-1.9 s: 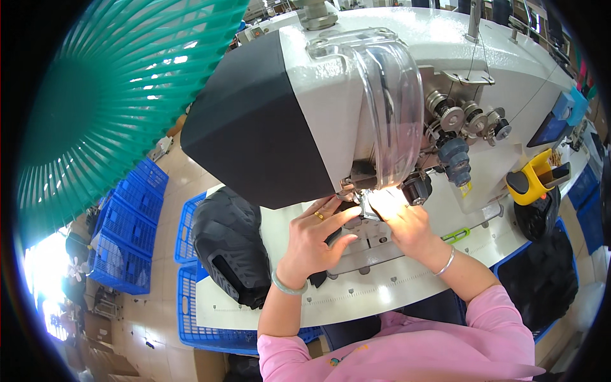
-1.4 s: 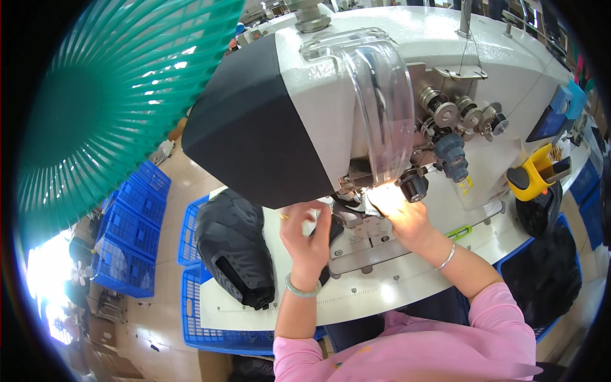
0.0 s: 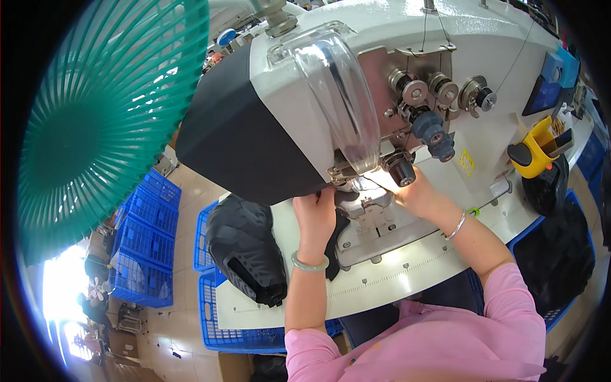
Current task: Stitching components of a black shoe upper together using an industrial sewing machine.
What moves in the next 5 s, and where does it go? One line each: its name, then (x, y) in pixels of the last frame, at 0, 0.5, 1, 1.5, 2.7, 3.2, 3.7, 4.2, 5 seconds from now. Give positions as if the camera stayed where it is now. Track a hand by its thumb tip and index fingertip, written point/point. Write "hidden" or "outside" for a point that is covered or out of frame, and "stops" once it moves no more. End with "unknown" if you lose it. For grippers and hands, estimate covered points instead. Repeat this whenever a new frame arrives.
black shoe upper with toe trim: (346, 195) (358, 226) (377, 278) (393, 277) (391, 276) (391, 276) (278, 291) (245, 246) (256, 245)
left hand: (326, 180)/(327, 175) (290, 167)/(288, 154) (321, 242)/(314, 241) (354, 240)/(368, 255) (370, 241)/(387, 243) (380, 254)/(385, 251) (242, 268)/(239, 264) (206, 243)/(197, 239) (278, 237)/(264, 217)
right hand: (388, 192)/(377, 182) (394, 171)/(393, 157) (354, 242)/(337, 222) (394, 237)/(378, 248) (398, 231)/(384, 245) (393, 233)/(387, 249) (390, 261)/(378, 258) (465, 225)/(461, 219) (558, 195)/(561, 184)

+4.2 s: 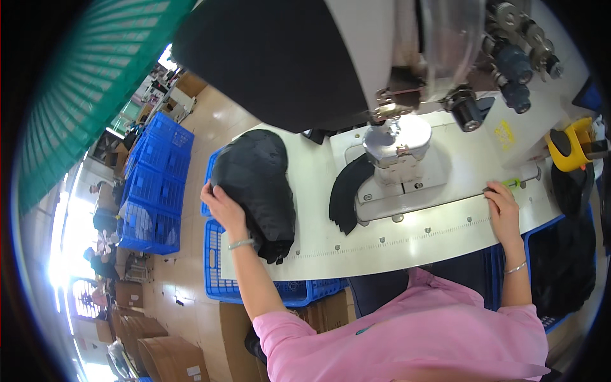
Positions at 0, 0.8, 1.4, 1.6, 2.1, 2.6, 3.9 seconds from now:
black shoe upper with toe trim: (256, 189) (269, 186) stops
black shoe upper: (571, 189) (567, 192) (454, 234) (439, 240) (414, 172) (423, 177) (425, 176)
curved black trim strip: (347, 189) (347, 189) (355, 193) (338, 175) (372, 199) (368, 192) (377, 180)
left hand: (214, 185)/(204, 181) (294, 181)/(281, 157) (359, 180)/(349, 162) (343, 172)/(332, 149) (378, 184)/(373, 150) (390, 182)/(390, 163) (394, 171)/(394, 159)
right hand: (490, 200)/(488, 193) (581, 200)/(586, 191) (473, 229)/(459, 213) (465, 231)/(452, 219) (439, 177)/(424, 162) (458, 180)/(424, 155) (451, 171)/(427, 155)

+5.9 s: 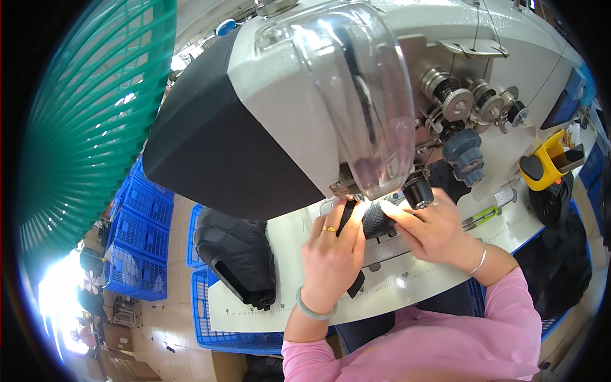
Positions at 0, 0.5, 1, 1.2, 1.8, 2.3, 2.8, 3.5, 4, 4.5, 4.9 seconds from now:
black shoe upper: (396, 212) (397, 225) (396, 225) (399, 223) (396, 215) (400, 211) (400, 213) (400, 214) (401, 216) (402, 214) (400, 209)
curved black trim strip: (349, 244) (348, 253) (353, 253) (358, 255) (370, 247) (379, 242) (379, 242) (387, 238) (387, 234) (385, 230) (385, 229)
left hand: (354, 227)/(360, 208) (351, 224)/(356, 208) (356, 225)/(358, 210) (358, 225)/(358, 209) (340, 244)/(360, 218) (345, 240)/(361, 216) (349, 236)/(361, 218) (354, 232)/(362, 216) stops
right hand: (404, 228)/(391, 211) (386, 234)/(379, 207) (388, 231)/(382, 206) (390, 225)/(385, 203) (397, 215)/(394, 196) (393, 226)/(379, 217) (402, 224)/(381, 216) (401, 232)/(387, 225) (393, 233)/(386, 217) (393, 225)/(382, 215) (394, 226)/(380, 216)

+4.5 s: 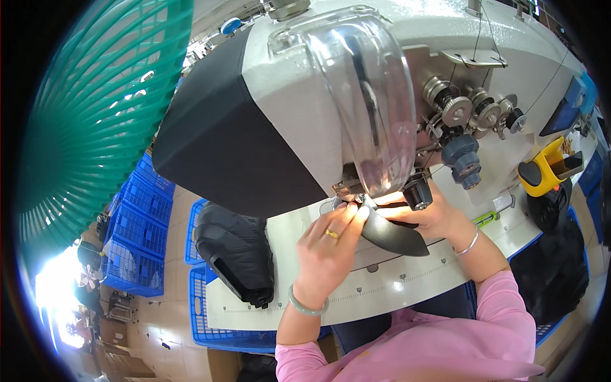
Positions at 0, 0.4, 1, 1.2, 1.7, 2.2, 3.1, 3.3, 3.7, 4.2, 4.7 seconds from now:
curved black trim strip: (384, 231) (383, 230) (383, 228) (374, 215) (381, 227) (380, 227) (380, 225) (378, 225) (376, 226) (376, 219) (380, 227)
right hand: (392, 227)/(381, 216) (393, 228)/(379, 218) (389, 228)/(379, 217) (391, 221)/(378, 214) (391, 225)/(379, 210) (388, 232)/(375, 215) (395, 235)/(381, 224) (394, 235)/(380, 224) (392, 234)/(379, 222) (384, 240)/(371, 223) (395, 238)/(378, 228)

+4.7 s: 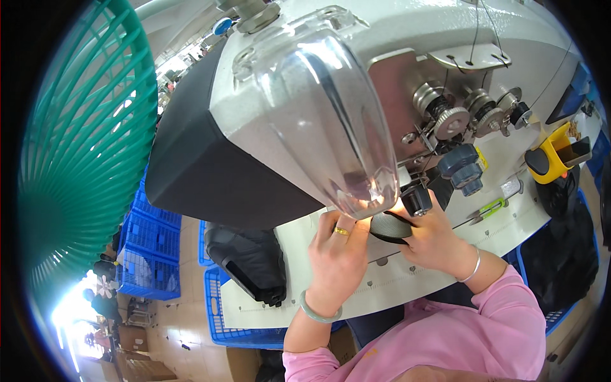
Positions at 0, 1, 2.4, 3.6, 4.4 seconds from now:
black shoe upper: (403, 220) (402, 221) (416, 206) (406, 206) (408, 207)
curved black trim strip: (386, 223) (383, 222) (380, 222) (375, 223) (360, 208)
left hand: (357, 234)/(367, 214) (355, 231)/(363, 213) (356, 229)/(364, 206) (355, 229)/(364, 216) (355, 225)/(354, 209)

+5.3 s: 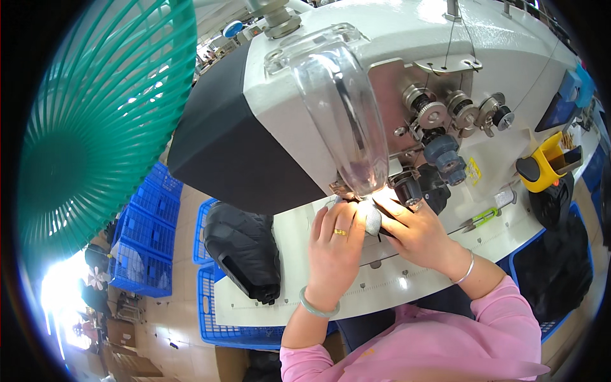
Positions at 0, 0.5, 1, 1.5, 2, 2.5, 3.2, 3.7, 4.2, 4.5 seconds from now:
black shoe upper: (411, 205) (412, 207) (413, 209) (411, 217) (405, 220) (400, 223) (397, 222) (396, 221) stops
curved black trim strip: (370, 218) (370, 216) (369, 213) (366, 211) (363, 211) (358, 202) stops
left hand: (353, 231)/(362, 212) (356, 227)/(362, 212) (353, 229)/(362, 210) (356, 225)/(362, 212) (353, 227)/(360, 211) (353, 218)/(351, 207) (353, 219)/(357, 209) (349, 214)/(350, 203) stops
right hand: (391, 232)/(378, 216) (388, 235)/(380, 218) (379, 243)/(375, 221) (389, 220)/(384, 201) (384, 223)/(383, 205) (385, 223)/(381, 200) (381, 218)/(380, 202) (382, 213)/(387, 206) (380, 212)/(385, 209) (382, 204)/(386, 201)

